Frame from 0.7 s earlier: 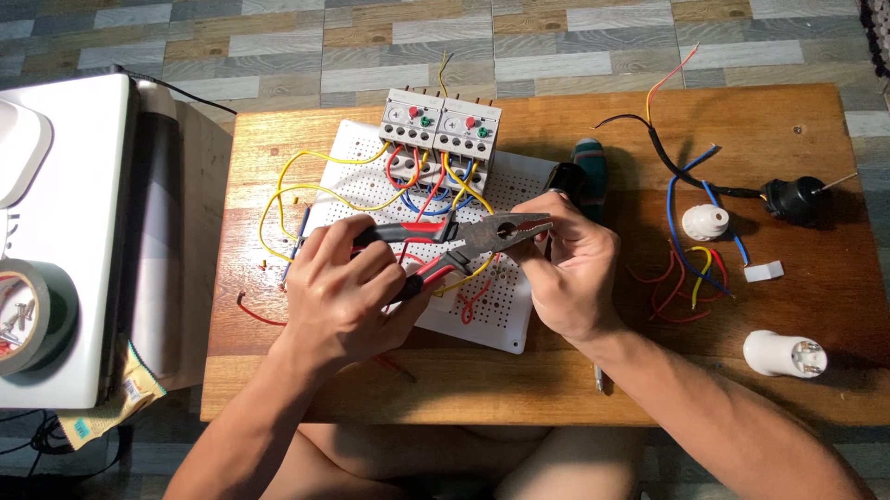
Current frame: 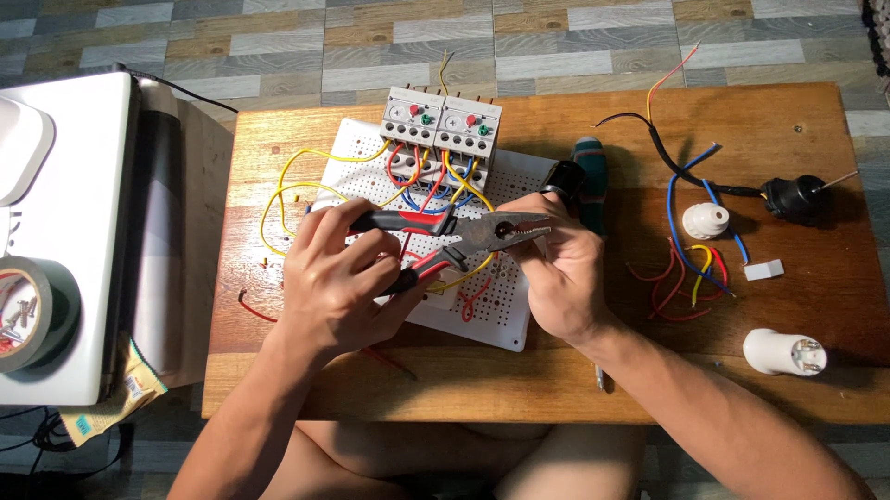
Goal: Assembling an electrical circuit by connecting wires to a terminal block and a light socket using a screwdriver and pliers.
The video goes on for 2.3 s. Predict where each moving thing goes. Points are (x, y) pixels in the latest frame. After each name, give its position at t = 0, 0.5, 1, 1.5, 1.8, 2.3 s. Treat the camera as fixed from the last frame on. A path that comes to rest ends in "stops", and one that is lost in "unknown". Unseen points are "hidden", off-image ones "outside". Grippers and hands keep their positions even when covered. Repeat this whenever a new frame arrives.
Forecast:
black light socket: (565, 181) (565, 181) (565, 181) (565, 181) (553, 171) (556, 162)

